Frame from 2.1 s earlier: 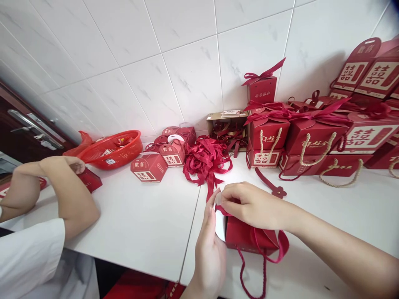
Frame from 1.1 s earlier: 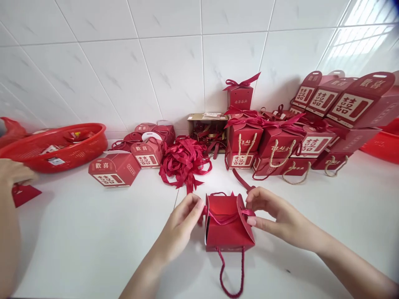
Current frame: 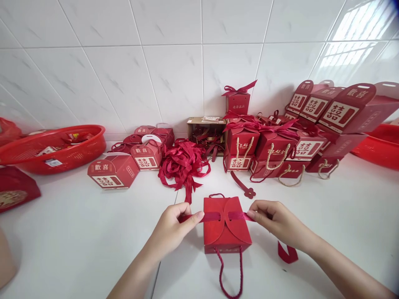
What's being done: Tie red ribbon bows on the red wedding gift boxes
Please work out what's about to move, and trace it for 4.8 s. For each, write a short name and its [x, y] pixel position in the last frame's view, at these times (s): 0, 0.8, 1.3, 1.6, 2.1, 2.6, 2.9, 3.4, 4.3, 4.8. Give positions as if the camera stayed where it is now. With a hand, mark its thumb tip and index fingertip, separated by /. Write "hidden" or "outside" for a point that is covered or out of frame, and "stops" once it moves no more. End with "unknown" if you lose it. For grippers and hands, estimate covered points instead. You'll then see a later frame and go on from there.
red satin ribbon: [224, 216] [225, 211] [227, 211] [226, 218] [229, 229] [233, 235] [237, 153] [227, 186] [224, 216] [225, 215]
left hand: [203, 210]/[184, 224] [187, 215]/[189, 204] [153, 199]/[168, 189] [165, 174]/[165, 171] [193, 146]/[199, 149] [217, 138]/[233, 134] [242, 159]/[215, 123] [216, 168]/[221, 139] [157, 220]/[164, 209] [210, 213]/[205, 209]
right hand: [248, 209]/[256, 224] [261, 217]/[251, 200] [283, 198]/[282, 208] [289, 181]/[283, 178] [272, 145]/[263, 154] [267, 138]/[257, 148] [251, 161]/[244, 168] [255, 184]/[235, 185] [297, 217]/[303, 226] [250, 214]/[244, 197]

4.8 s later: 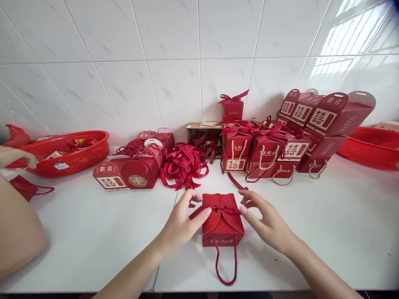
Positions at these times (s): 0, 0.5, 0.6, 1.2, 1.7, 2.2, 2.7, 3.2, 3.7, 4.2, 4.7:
red gift box with rope handles: [222, 220] [221, 220] [221, 220] [229, 231] [230, 232] [230, 231] [230, 227] [229, 226] [228, 227] [224, 217] [227, 183]
red satin ribbon: [221, 208] [219, 211] [220, 211] [232, 212] [232, 212] [229, 209] [228, 214] [228, 214] [227, 215] [221, 203] [229, 168]
left hand: [207, 207]/[203, 203] [211, 210]/[203, 204] [208, 208]/[200, 203] [218, 208]/[226, 213] [220, 220]/[238, 220] [218, 210]/[229, 219] [208, 209]/[210, 217] [212, 206]/[204, 216] [209, 206]/[204, 214] [206, 198]/[202, 206] [193, 189]/[191, 172]
right hand: [243, 207]/[238, 193] [232, 215]/[232, 193] [242, 210]/[246, 205] [243, 204]/[248, 217] [234, 225]/[240, 228] [238, 224]/[245, 226] [252, 217]/[257, 222] [254, 223]/[257, 228] [256, 225]/[260, 230] [239, 236]/[239, 211] [225, 206]/[240, 179]

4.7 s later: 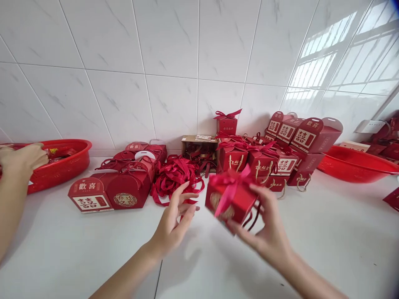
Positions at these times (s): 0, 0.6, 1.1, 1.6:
red gift box with rope handles: [231, 200] [227, 129] [231, 132] [231, 132]
red satin ribbon: [233, 184] [226, 118] stops
left hand: [195, 208]/[192, 189] [191, 218]/[192, 204] [170, 209]/[176, 198] [176, 206]/[177, 208]
right hand: [230, 226]/[244, 195] [221, 135]/[236, 122] [226, 137]/[236, 124] [182, 199]/[184, 211]

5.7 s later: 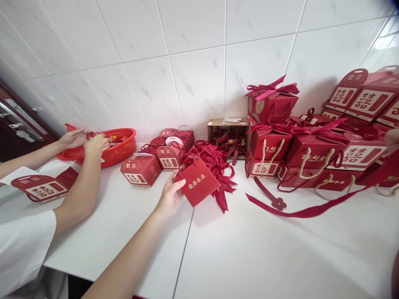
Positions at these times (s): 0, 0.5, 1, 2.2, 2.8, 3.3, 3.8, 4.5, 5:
red gift box with rope handles: [198, 182] [225, 209] [231, 209] [233, 219] [233, 217] [232, 214] [231, 215] [230, 219] [230, 221]
red satin ribbon: hidden [321, 207] hidden [273, 228] [270, 244] [271, 215] [286, 210] [248, 214] [247, 213]
left hand: [184, 179]/[187, 170] [211, 228]/[228, 202] [224, 196]/[220, 197] [228, 213]/[254, 207] [238, 196]/[242, 202] [230, 192]/[225, 173] [225, 203]/[217, 203] [222, 189]/[227, 185] [213, 192]/[204, 198]

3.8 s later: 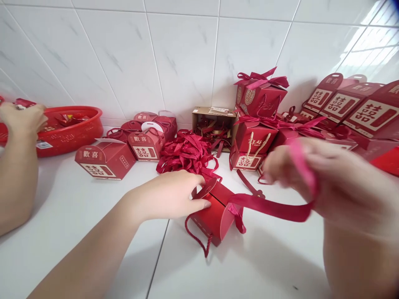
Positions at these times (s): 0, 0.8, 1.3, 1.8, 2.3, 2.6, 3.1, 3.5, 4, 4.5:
red gift box with rope handles: [214, 213] [212, 218] [213, 221] [228, 232] [228, 232] [228, 232] [228, 232] [226, 226] [224, 228] [224, 228]
red satin ribbon: [274, 208] [231, 211] [230, 211] [226, 203] [231, 215] [229, 214] [227, 211] [226, 216] [227, 214] [228, 211]
left hand: [208, 201]/[199, 201] [206, 186]/[212, 181] [194, 188]/[184, 196] [177, 179]/[176, 177] [213, 211]/[200, 220] [192, 213]/[178, 220] [185, 206]/[172, 205] [191, 210]/[182, 206] [191, 230]/[188, 207] [157, 199]/[159, 186]
right hand: [295, 155]/[279, 177] [215, 187]/[219, 201] [217, 190]/[221, 200] [254, 224]/[249, 214] [254, 231]/[255, 226] [270, 215]/[274, 232] [274, 208]/[291, 225] [266, 217]/[268, 224] [260, 229]/[243, 237] [285, 212]/[286, 209]

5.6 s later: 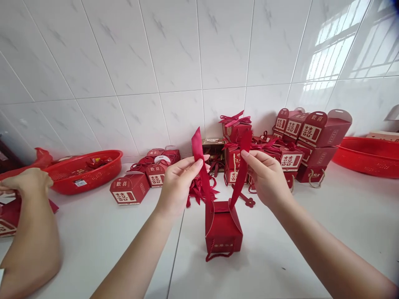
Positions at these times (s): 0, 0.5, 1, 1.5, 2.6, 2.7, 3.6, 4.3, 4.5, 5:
red gift box with rope handles: [223, 228] [223, 228] [223, 228] [223, 228] [224, 228] [224, 228] [226, 225] [228, 235] [233, 235] [228, 231]
red satin ribbon: [222, 209] [220, 209] [219, 182] [217, 173] [221, 214] [221, 214] [225, 216] [227, 217] stops
left hand: [202, 160]/[207, 157] [208, 158]/[201, 141] [218, 172]/[216, 155] [205, 174]/[206, 164] [215, 216]/[214, 205] [215, 216]/[211, 203] [217, 218]/[199, 227] [221, 212]/[224, 224] [225, 220]/[235, 215] [223, 218]/[231, 226]
right hand: [243, 152]/[243, 159] [234, 149]/[233, 156] [228, 171]/[219, 177] [246, 176]/[236, 174] [228, 225]/[219, 205] [229, 222]/[219, 206] [246, 214]/[256, 213] [240, 208]/[242, 216] [228, 218]/[233, 225] [236, 225]/[241, 226]

